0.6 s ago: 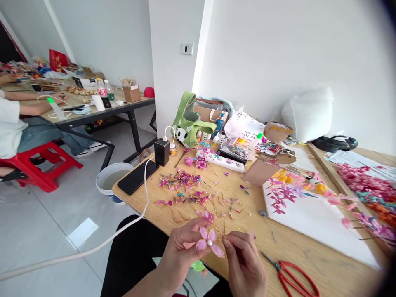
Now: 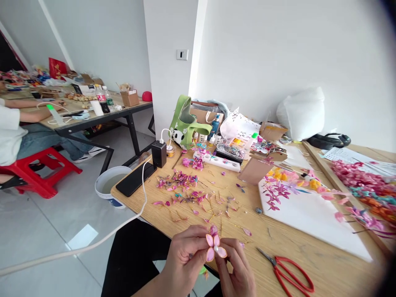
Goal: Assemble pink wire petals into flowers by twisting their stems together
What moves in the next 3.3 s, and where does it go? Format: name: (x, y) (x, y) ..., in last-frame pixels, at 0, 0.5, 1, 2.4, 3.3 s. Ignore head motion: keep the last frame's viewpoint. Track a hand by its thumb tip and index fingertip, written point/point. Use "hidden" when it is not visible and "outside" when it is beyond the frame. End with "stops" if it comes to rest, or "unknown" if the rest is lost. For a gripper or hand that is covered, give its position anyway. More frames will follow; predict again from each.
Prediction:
pink wire flower with pearl center: (215, 247) (224, 272) (223, 276) (212, 268) (206, 234)
magenta petal on gold wire: (213, 231) (232, 260) (240, 262) (241, 250) (224, 178)
left hand: (215, 250)/(224, 258) (212, 268)/(229, 271) (214, 272)/(228, 279) (209, 266)/(219, 276) (204, 234)/(210, 240)
right hand: (219, 252)/(213, 254) (229, 250)/(227, 264) (232, 245)/(231, 264) (235, 237)/(234, 253) (225, 179)/(223, 181)

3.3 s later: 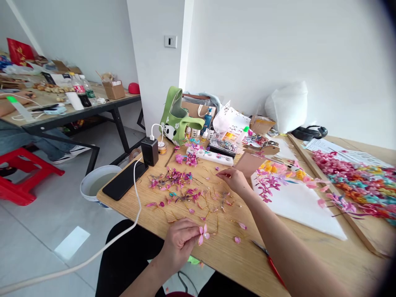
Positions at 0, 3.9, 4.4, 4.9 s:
pink wire flower with pearl center: (204, 234) (209, 243) hidden hidden
left hand: (201, 235)/(208, 240) (209, 242)/(210, 245) (228, 224)/(235, 224) (195, 226)/(206, 226)

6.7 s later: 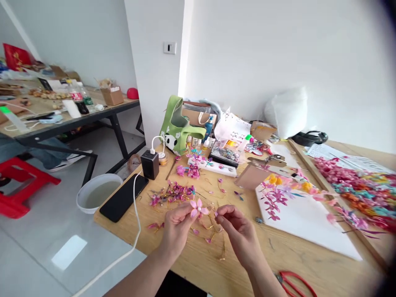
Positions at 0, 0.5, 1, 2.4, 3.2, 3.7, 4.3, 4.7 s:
pink wire flower with pearl center: (199, 209) (215, 190) (214, 191) (212, 192) (212, 192) (214, 192) stops
light pink petal on gold wire: (216, 214) (222, 202) (220, 201) (222, 203) (222, 202) (218, 204) (220, 206) (221, 204)
left hand: (198, 210)/(205, 210) (215, 192)/(220, 194) (213, 192)/(217, 195) (217, 194)/(217, 194) (217, 195)/(217, 194) (216, 195)/(219, 192) stops
right hand: (218, 215)/(218, 213) (227, 201)/(223, 198) (232, 200)/(224, 196) (227, 203)/(225, 196) (227, 203)/(226, 200) (222, 204)/(218, 208) (223, 206)/(221, 211) (226, 204)/(222, 206)

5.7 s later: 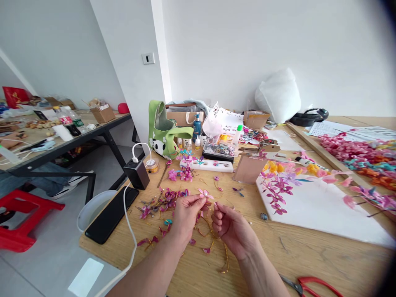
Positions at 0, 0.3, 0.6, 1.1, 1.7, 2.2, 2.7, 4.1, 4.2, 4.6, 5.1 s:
light pink petal on gold wire: (215, 205) (214, 205) (214, 205) (215, 208) (220, 203) (213, 207) (209, 205) (205, 200) stops
right hand: (216, 204)/(218, 209) (216, 204)/(216, 208) (216, 203)/(215, 206) (225, 203)/(227, 208) (221, 201)/(218, 209) (218, 202)/(216, 209) (218, 203)/(215, 208) (213, 205)/(210, 209) (212, 206)/(209, 209) (208, 207)/(205, 207) (211, 205)/(210, 207)

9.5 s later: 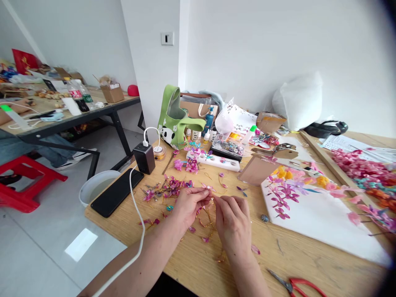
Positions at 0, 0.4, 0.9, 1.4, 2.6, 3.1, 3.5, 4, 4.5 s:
light pink petal on gold wire: (211, 193) (212, 194) (216, 196) stops
left hand: (214, 192)/(212, 191) (215, 194)/(214, 193) (219, 197)/(219, 197) (220, 198)/(221, 198) (219, 196)/(220, 194) (219, 199)/(219, 197) (220, 199)/(219, 196) (217, 193)/(216, 192) (218, 196)/(219, 194)
right hand: (217, 204)/(211, 198) (217, 201)/(216, 202) (219, 202)/(218, 207) (223, 202)/(221, 208) (221, 198)/(219, 205) (221, 201)/(217, 207) (222, 200)/(217, 206) (218, 203)/(215, 198) (219, 202)/(216, 203)

